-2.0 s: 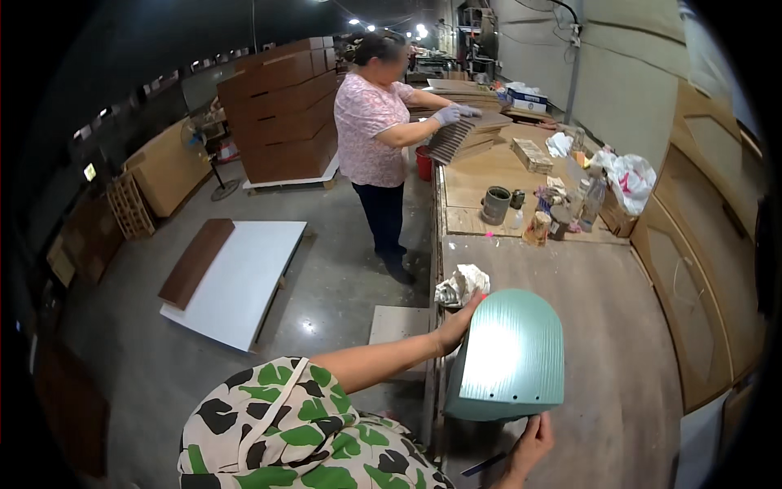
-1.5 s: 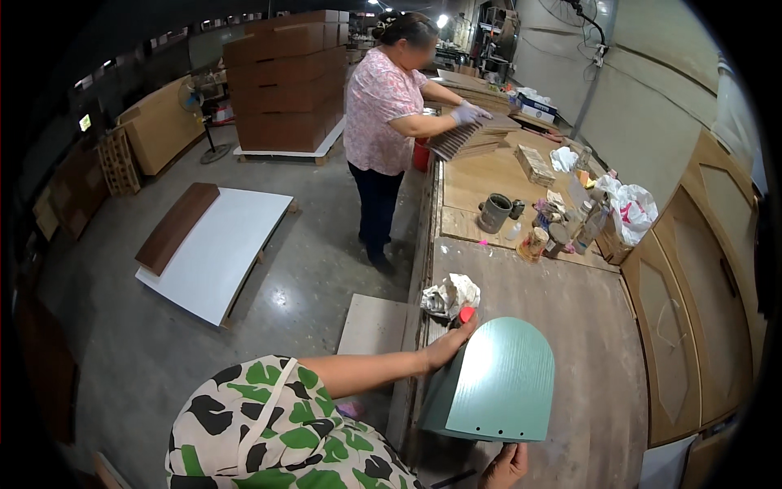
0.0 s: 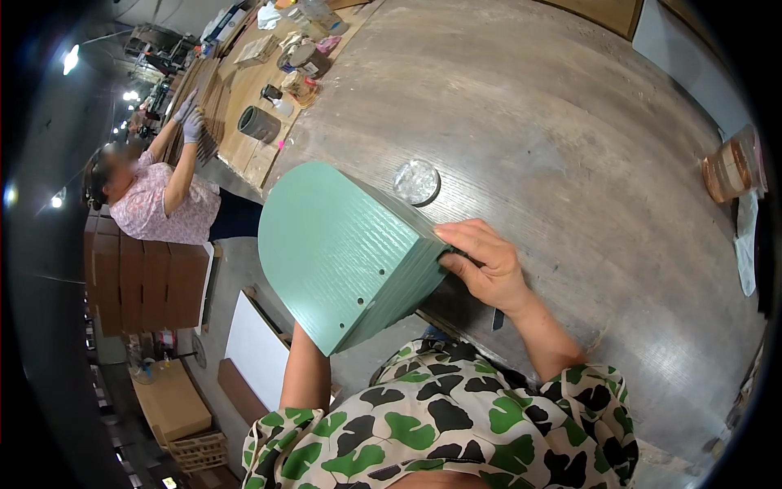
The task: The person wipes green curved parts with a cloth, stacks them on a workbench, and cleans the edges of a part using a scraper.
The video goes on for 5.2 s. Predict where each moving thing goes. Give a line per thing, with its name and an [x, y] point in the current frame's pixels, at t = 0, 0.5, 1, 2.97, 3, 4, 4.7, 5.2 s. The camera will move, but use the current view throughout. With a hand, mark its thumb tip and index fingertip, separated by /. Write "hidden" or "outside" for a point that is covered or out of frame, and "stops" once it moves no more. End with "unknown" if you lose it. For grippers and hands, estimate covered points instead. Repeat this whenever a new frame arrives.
black scraper blade: [499, 314] [499, 314] [499, 314] hidden hidden hidden [485, 251] [470, 247]
left hand: [259, 243]/[298, 212] [241, 297]/[279, 247] [218, 260]/[228, 220] [422, 233]/[412, 160] [426, 232]/[416, 162] [405, 241]/[393, 170] [375, 239]/[379, 195] [370, 238]/[379, 193]
right hand: [446, 258]/[443, 229] [440, 270]/[428, 228] [500, 269]/[513, 242] [518, 227]/[515, 228] [520, 226]/[517, 227] [509, 248]/[514, 242] [486, 263]/[490, 262] [471, 258]/[479, 260]

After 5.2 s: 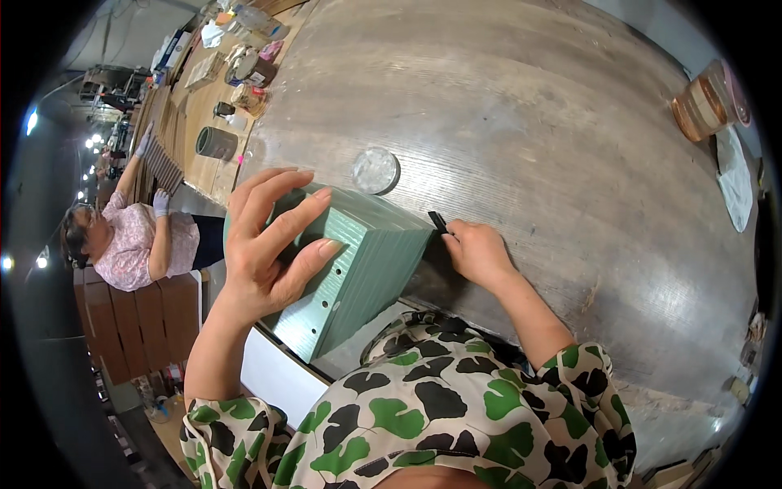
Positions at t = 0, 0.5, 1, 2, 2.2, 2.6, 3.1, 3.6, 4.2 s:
black scraper blade: [442, 229] [452, 210] [440, 222] [398, 215] [436, 219] [455, 224] [465, 225] [439, 230] [451, 225]
left hand: [325, 243]/[324, 195] [341, 240]/[333, 194] [333, 236]/[327, 196] [354, 219]/[332, 206] [355, 216]/[333, 185] [350, 215]/[335, 177] [350, 213]/[333, 177] [360, 216]/[343, 180] [362, 220]/[345, 183]
right hand: [446, 239]/[455, 240] [452, 224]/[455, 218] [437, 224]/[442, 225] [419, 226]/[419, 228] [434, 216]/[438, 220] [458, 233]/[461, 235] [458, 221]/[458, 226] [440, 226]/[440, 227] [453, 220]/[453, 231]

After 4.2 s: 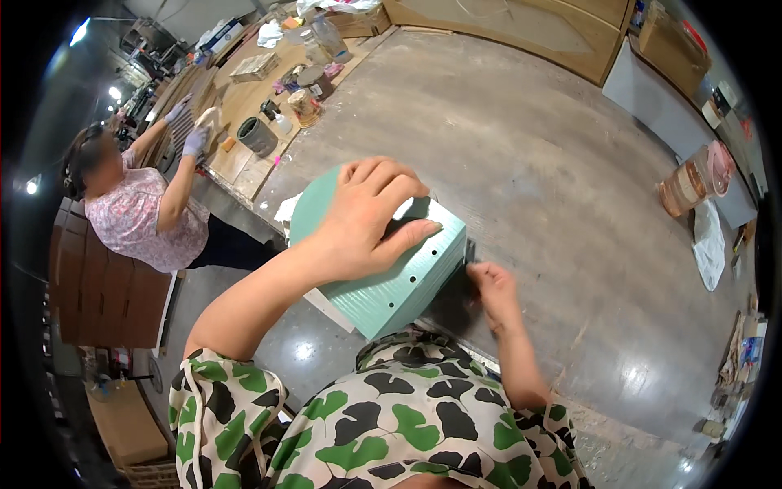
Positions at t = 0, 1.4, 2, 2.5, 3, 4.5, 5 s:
black scraper blade: [469, 262] [478, 222] [464, 238] [463, 274] [462, 253] [475, 224] [470, 245]
right hand: [472, 257]/[470, 267] [477, 236]/[476, 236] [463, 251]/[463, 249] [463, 275]/[459, 276] [465, 269]/[467, 267] [476, 229]/[470, 235] [467, 254]/[464, 267]

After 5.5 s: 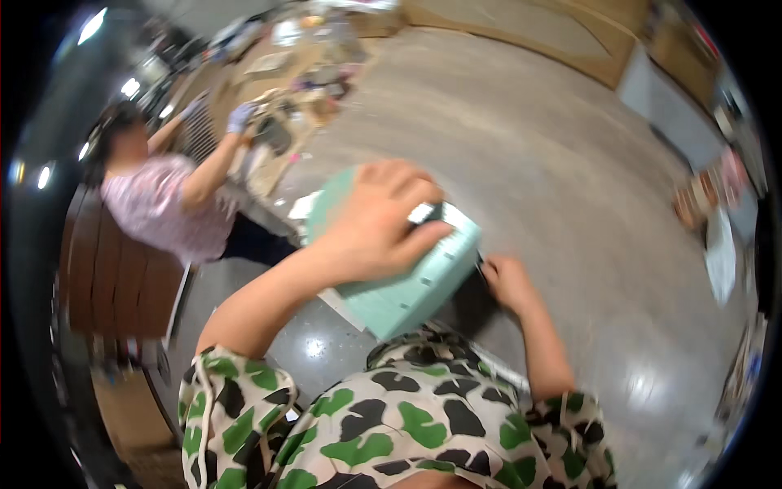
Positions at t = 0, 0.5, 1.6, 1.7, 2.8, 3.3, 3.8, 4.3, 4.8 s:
black scraper blade: [481, 265] hidden [485, 270] [486, 281] [486, 273] [491, 251] [488, 282] [489, 270] [476, 224]
left hand: [443, 230]/[440, 200] [468, 239]/[450, 210] [448, 241]/[448, 207] stops
right hand: [489, 265]/[492, 268] [502, 271]/[504, 274] [481, 279]/[479, 285] [482, 286]/[482, 293] [490, 277]/[491, 278] [485, 265]/[484, 269] [486, 279]/[481, 287] [490, 272]/[490, 281] [489, 258]/[490, 257]

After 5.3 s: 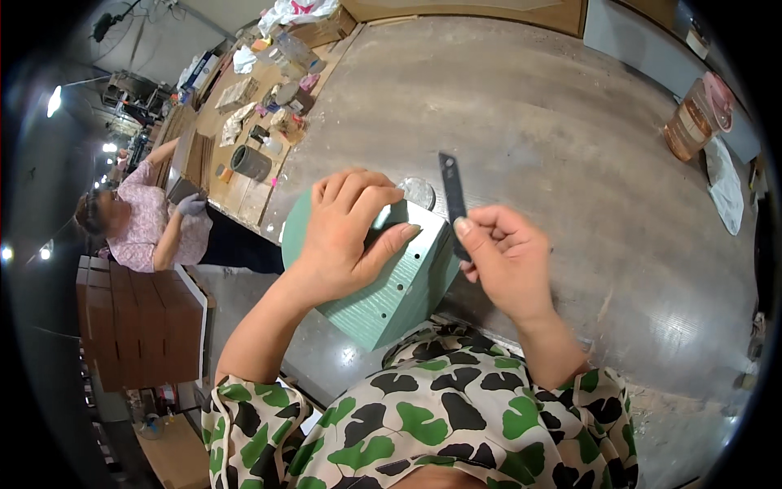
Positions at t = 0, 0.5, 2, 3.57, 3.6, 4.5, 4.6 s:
black scraper blade: [456, 205] [457, 231] [450, 232] [468, 246] [461, 242] [487, 221] [485, 237]
left hand: [403, 230]/[395, 197] [404, 231]/[396, 198] [386, 229]/[386, 197] [399, 231]/[395, 196] [398, 231]/[394, 196] [403, 230]/[394, 196] [409, 229]/[399, 194]
right hand: [463, 226]/[462, 228] [460, 247]/[459, 254] [464, 248]/[466, 251] [470, 263]/[471, 267] [464, 264]/[466, 267] [485, 239]/[483, 244] [490, 247]/[494, 253]

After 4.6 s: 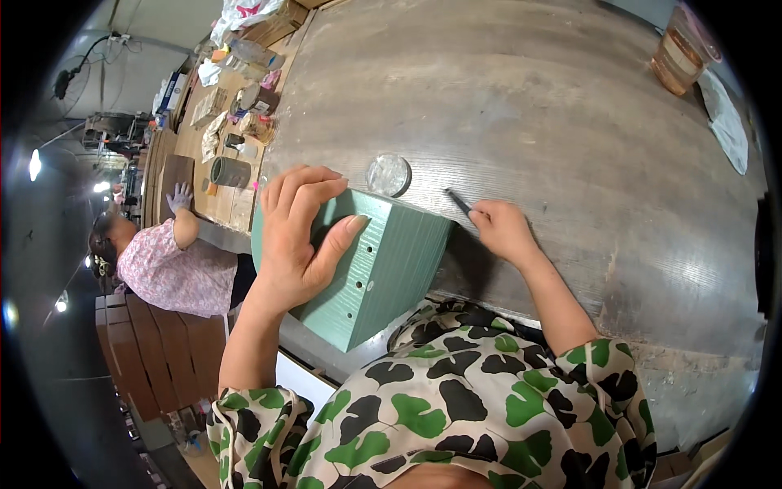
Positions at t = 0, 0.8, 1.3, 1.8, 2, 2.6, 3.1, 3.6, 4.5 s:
black scraper blade: [463, 205] [431, 212] [443, 219] [464, 232] [460, 216] [416, 201] [456, 205] [440, 205] [387, 180]
right hand: [470, 216]/[476, 221] [432, 231]/[436, 225] [445, 227]/[447, 232] [459, 234]/[466, 239] [459, 230]/[467, 226] [424, 231]/[428, 215] [446, 218]/[447, 208] [446, 225]/[446, 216] [392, 221]/[391, 204]

